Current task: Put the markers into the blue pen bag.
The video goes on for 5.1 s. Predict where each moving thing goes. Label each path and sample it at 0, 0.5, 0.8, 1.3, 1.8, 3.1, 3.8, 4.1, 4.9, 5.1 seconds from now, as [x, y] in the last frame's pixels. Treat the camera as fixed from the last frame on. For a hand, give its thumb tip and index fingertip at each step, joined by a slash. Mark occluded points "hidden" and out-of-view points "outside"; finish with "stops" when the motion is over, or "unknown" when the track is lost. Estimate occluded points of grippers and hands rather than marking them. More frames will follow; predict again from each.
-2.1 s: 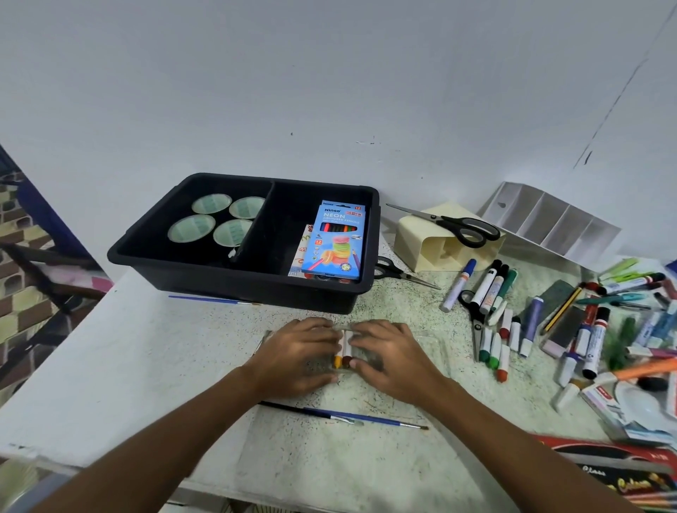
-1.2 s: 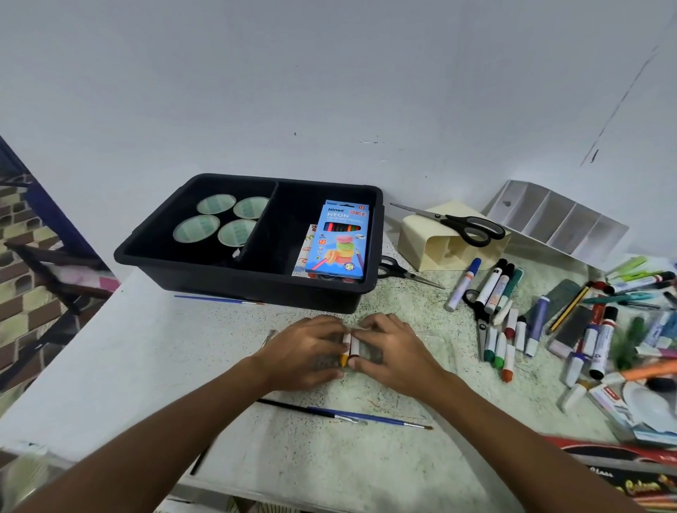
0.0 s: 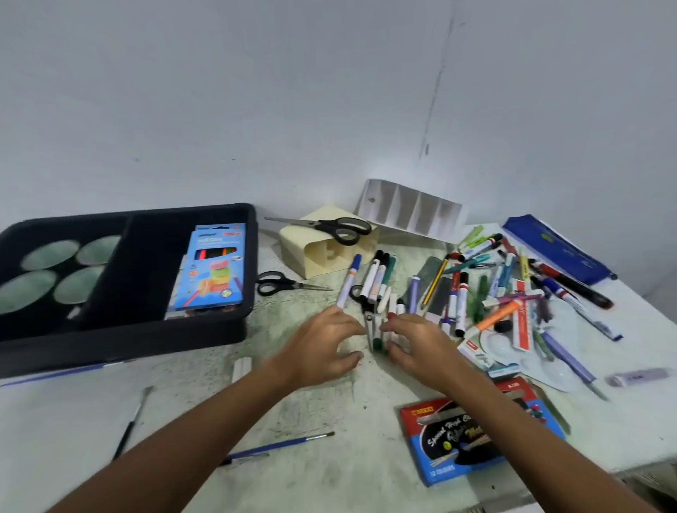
paint tube with light green cap: [378, 334] [386, 334] [387, 332] [274, 364] [255, 373] [251, 377] [251, 376] stops
paint tube with orange-red cap: [386, 338] [395, 342] [401, 340] [295, 353] [268, 371] [262, 358] [260, 376] [258, 376] [256, 364] hidden
left hand: [360, 352]/[364, 328] [391, 353]/[396, 319] [390, 351]/[390, 312] [279, 382]/[277, 343] [260, 389]/[257, 355] [249, 402]/[252, 372] [248, 406]/[246, 373] [250, 407]/[247, 368] [244, 408]/[224, 345] [242, 408]/[217, 341]
right hand: [387, 341]/[379, 326] [384, 362]/[385, 313] [386, 362]/[389, 307] [294, 376]/[283, 334] [265, 392]/[258, 355] [266, 362]/[278, 368] [266, 371]/[260, 365] [267, 381]/[262, 368] [244, 375]/[242, 358] [226, 387]/[225, 357]

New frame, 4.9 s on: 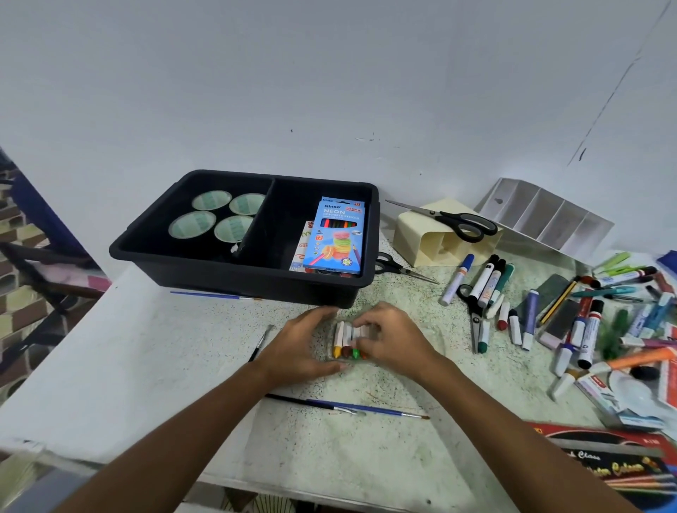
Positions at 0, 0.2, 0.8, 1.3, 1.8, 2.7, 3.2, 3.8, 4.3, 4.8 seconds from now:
paint tube with orange-red cap: [364, 332] hidden hidden hidden hidden [361, 335] [366, 339] [372, 344] stops
left hand: [349, 367]/[337, 308] [347, 367]/[332, 302] [348, 368]/[331, 301] [345, 370]/[330, 303] [347, 372]/[328, 302] [347, 369]/[333, 319] [346, 371]/[334, 321] [336, 361]/[336, 344] [339, 361]/[339, 349] [447, 353]/[452, 331]
right hand: [352, 338]/[351, 323] [335, 344]/[335, 318] [331, 350]/[332, 318] [331, 349]/[333, 318] [340, 331]/[337, 324] [331, 355]/[333, 333] [329, 349]/[335, 327] [372, 356]/[365, 334] [371, 360]/[361, 341] [481, 324]/[467, 307]

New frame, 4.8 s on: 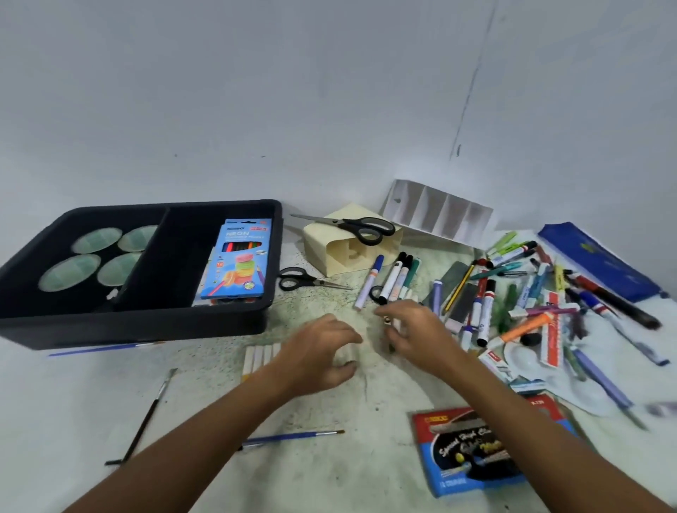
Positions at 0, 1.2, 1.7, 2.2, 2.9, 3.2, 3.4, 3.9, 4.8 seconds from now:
paint tube with dark green cap: hidden [356, 312] [291, 338] [282, 347] [276, 356] [284, 369] [284, 360] [286, 363] [287, 368]
paint tube with black cap: hidden [389, 311] [329, 328] [309, 341] [299, 351] [298, 354] [302, 353] [295, 362] [295, 363]
left hand: [356, 360]/[359, 337] [358, 315]/[361, 309] [289, 335]/[293, 336] [273, 349]/[278, 343] [274, 362]/[278, 350] [275, 354]/[289, 365] [280, 352]/[296, 349] [285, 377]/[288, 356] [280, 385]/[290, 359]
right hand: [387, 324]/[373, 309] [392, 319]/[393, 310] [326, 331]/[315, 315] [306, 343]/[296, 336] [302, 348]/[297, 337] [300, 348]/[298, 340] [301, 345]/[298, 337] [301, 355]/[300, 343] [297, 360]/[297, 358]

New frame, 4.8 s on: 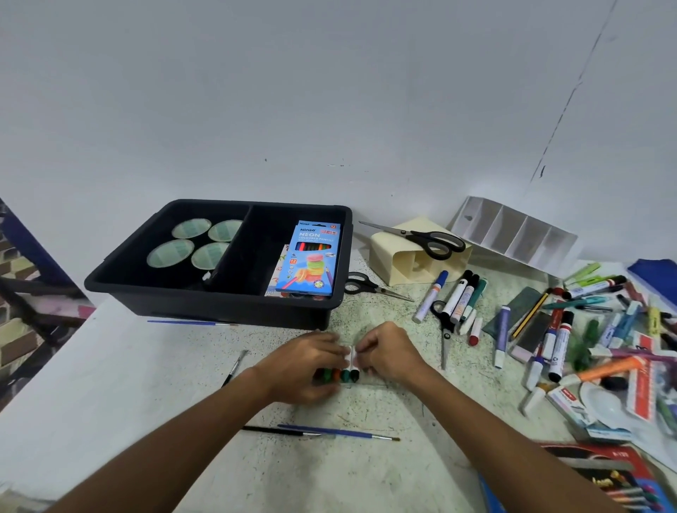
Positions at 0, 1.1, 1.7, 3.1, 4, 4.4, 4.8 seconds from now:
paint tube with white cap: [468, 322] [465, 325] [460, 324] [364, 369] stops
paint tube with crimson cap: [475, 331] [475, 331] [475, 332] [372, 367] stops
paint tube with dark blue cap: [534, 373] [534, 373] [534, 373] [534, 373] [534, 373] [533, 375] [494, 360]
left hand: [339, 382]/[350, 359] [461, 344]/[477, 305] [463, 348]/[468, 306] [358, 387]/[369, 359] [408, 370]/[404, 362] [543, 418]/[513, 389] [524, 397]/[512, 388]
right hand: [356, 362]/[356, 359] [464, 342]/[475, 317] [467, 348]/[471, 314] [375, 387]/[370, 366] [420, 362]/[410, 346] [548, 369]/[535, 355] [522, 372]/[512, 368]

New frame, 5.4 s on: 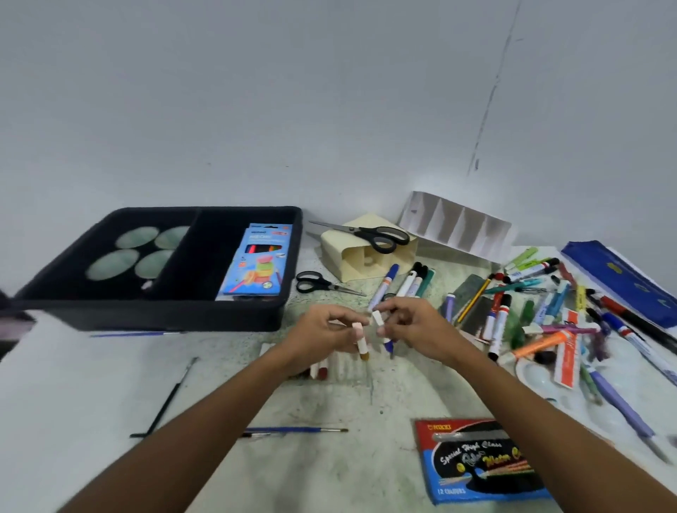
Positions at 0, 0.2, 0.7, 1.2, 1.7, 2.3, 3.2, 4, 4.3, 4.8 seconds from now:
paint tube with ochre cap: [361, 342] [324, 348] [333, 362] stops
paint tube with dark blue cap: [382, 330] [347, 340] [344, 358] [341, 366] stops
paint tube with blue cap: hidden hidden hidden hidden hidden hidden hidden [479, 325] [507, 322] [495, 312]
orange marker: [536, 345] [536, 345] [536, 345] [536, 345] [536, 345] [536, 345] [536, 345] [527, 347] [523, 348] [515, 341]
magenta marker: [561, 329] [561, 329] [561, 329] [561, 329] [561, 329] [561, 329] [561, 329] [561, 329] [554, 325] [543, 317]
left hand: [361, 335]/[367, 325] [325, 331]/[325, 320] [339, 340]/[336, 337] [329, 377]/[334, 353] [321, 385]/[337, 355] [412, 348]/[417, 333] [460, 362]/[460, 330] [487, 330]/[482, 322] [509, 335]/[503, 326] [501, 322]/[494, 313]
right hand: [378, 332]/[374, 315] [344, 336]/[347, 327] [345, 343]/[345, 347] [345, 355]/[348, 352] [343, 355]/[347, 355] [442, 336]/[434, 334] [475, 333]/[477, 316] [513, 335]/[507, 301] [547, 340]/[543, 324] [536, 337]/[529, 332]

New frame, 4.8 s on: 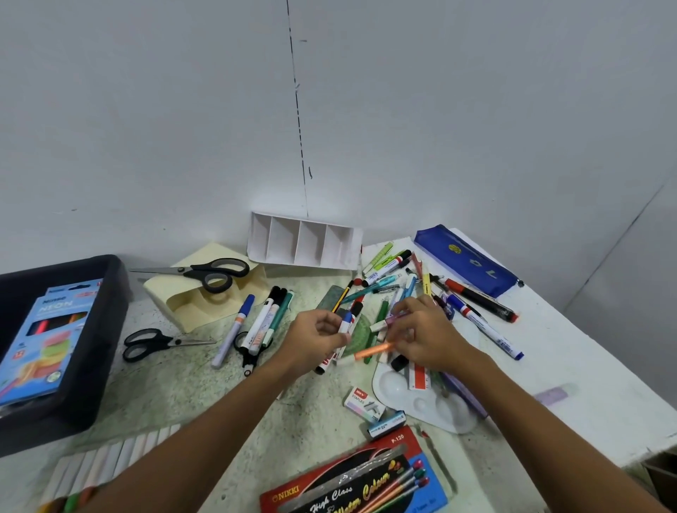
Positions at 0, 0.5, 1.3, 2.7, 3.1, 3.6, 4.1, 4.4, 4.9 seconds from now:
paint tube with blue cap: [344, 328] [341, 331] [284, 350] [178, 448] [175, 456] [172, 467] stops
paint tube with yellow cap: [380, 326] [362, 319] [332, 308] [202, 428] [199, 444] [201, 443] [197, 447] [194, 449] [189, 453]
orange marker: [370, 351] [373, 368] stops
left hand: [351, 337]/[344, 329] [349, 339]/[346, 310] [295, 358]/[295, 327] [196, 427]/[196, 402] [190, 434]/[190, 416] [170, 481]/[184, 451] outside/[149, 433] [140, 512]/[152, 432] [182, 496]/[194, 418]
right hand: [387, 342]/[381, 338] [384, 341]/[369, 341] [333, 316]/[324, 297] [197, 415]/[199, 406] [197, 425]/[202, 416] [204, 420]/[198, 422] [170, 497]/[157, 430] [170, 500]/[156, 430] [200, 434]/[200, 377]

